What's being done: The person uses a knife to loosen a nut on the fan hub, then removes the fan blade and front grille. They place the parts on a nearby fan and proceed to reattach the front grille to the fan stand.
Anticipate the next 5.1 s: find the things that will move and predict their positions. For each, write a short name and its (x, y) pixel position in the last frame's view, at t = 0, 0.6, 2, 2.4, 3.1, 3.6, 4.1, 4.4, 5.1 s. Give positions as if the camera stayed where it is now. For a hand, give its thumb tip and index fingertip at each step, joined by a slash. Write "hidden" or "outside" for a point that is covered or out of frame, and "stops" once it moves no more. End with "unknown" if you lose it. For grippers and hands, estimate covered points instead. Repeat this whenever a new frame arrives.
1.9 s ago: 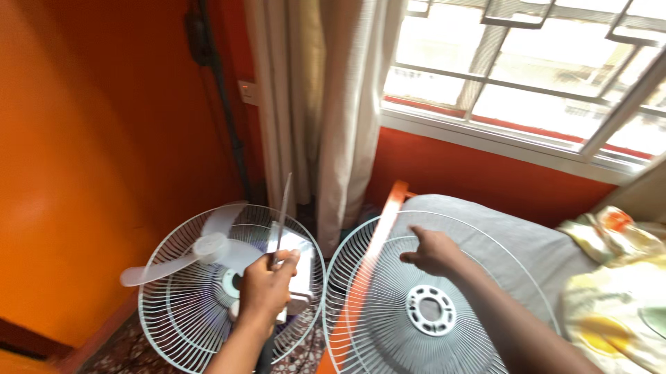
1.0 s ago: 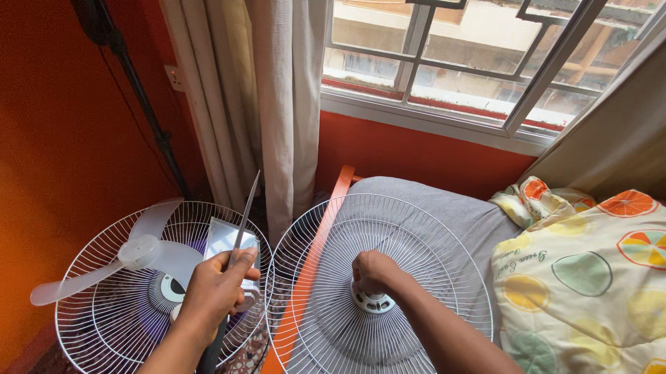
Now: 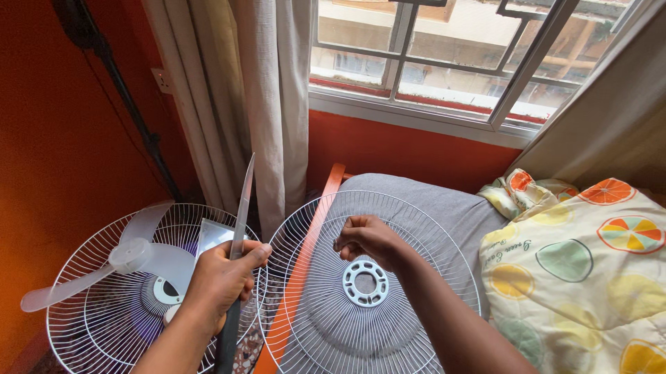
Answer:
black-handled kitchen knife: (234, 258) (278, 239) (283, 235) (268, 246) (241, 277) (205, 259) (151, 231) (142, 234) outside
white wire fan grille with open slotted hub: (365, 283) (365, 283) (365, 283) (365, 283) (355, 280) (345, 265) (326, 235) (324, 234) (239, 203)
small metal screw: (336, 244) (315, 231) (316, 218) (356, 202) hidden hidden hidden hidden hidden
left hand: (268, 249)/(265, 255) (311, 221)/(308, 229) (311, 220)/(315, 226) (278, 218)/(290, 227) (240, 254)/(264, 269) (211, 233)/(228, 250) (154, 200)/(170, 218) (144, 203)/(159, 223) outside
right hand: (341, 238)/(344, 238) (316, 230)/(323, 229) (324, 220)/(319, 222) (361, 202)/(360, 206) (417, 235)/(421, 238) (411, 225)/(417, 228) (408, 194)/(411, 196) (404, 186)/(408, 189) (359, 145)/(362, 148)

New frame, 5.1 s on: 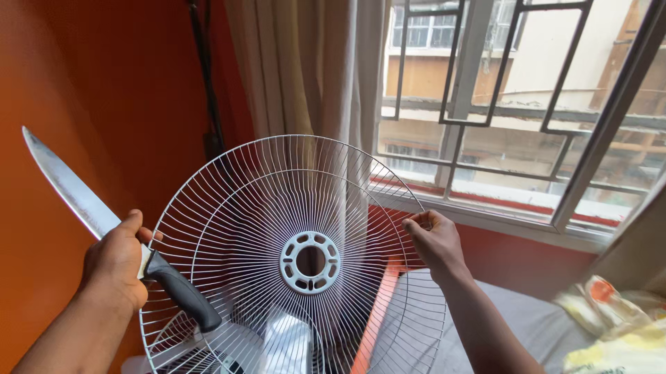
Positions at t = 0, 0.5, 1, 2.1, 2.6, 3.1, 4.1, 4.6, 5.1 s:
black-handled kitchen knife: (123, 239) outside hidden hidden hidden hidden hidden hidden hidden
white wire fan grille with open slotted hub: (310, 262) (184, 218) outside hidden hidden hidden outside outside outside
left hand: (134, 213)/(143, 233) outside unknown
right hand: (406, 221)/(409, 224) (332, 160)/(337, 163) (209, 71)/(225, 82) unknown

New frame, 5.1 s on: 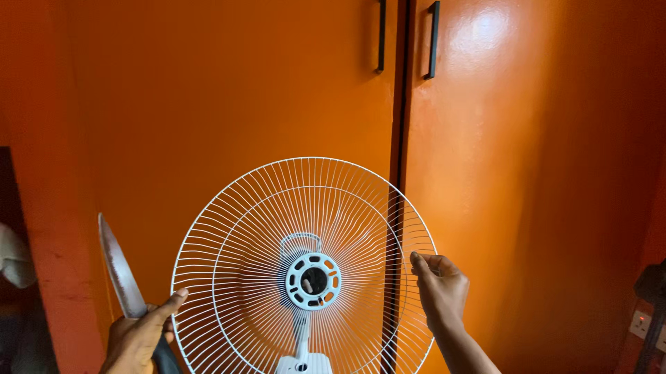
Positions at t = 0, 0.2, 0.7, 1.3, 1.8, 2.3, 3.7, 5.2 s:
black-handled kitchen knife: (144, 320) (146, 336) (155, 329) (166, 317) (168, 319) (173, 318) (172, 262) (169, 278)
left hand: (181, 297)/(168, 313) (183, 310)/(171, 329) (189, 303)/(180, 319) (199, 291)/(186, 311) (202, 291)/(189, 310) (204, 292)/(188, 316) (210, 245)/(183, 267) (199, 259)/(181, 285)
right hand: (414, 256)/(417, 262) (410, 261)/(412, 264) (404, 264)/(404, 270) (403, 269)/(403, 274) (401, 269)/(402, 274) (404, 268)/(406, 273) (403, 297)/(401, 300) (397, 284)/(398, 291)

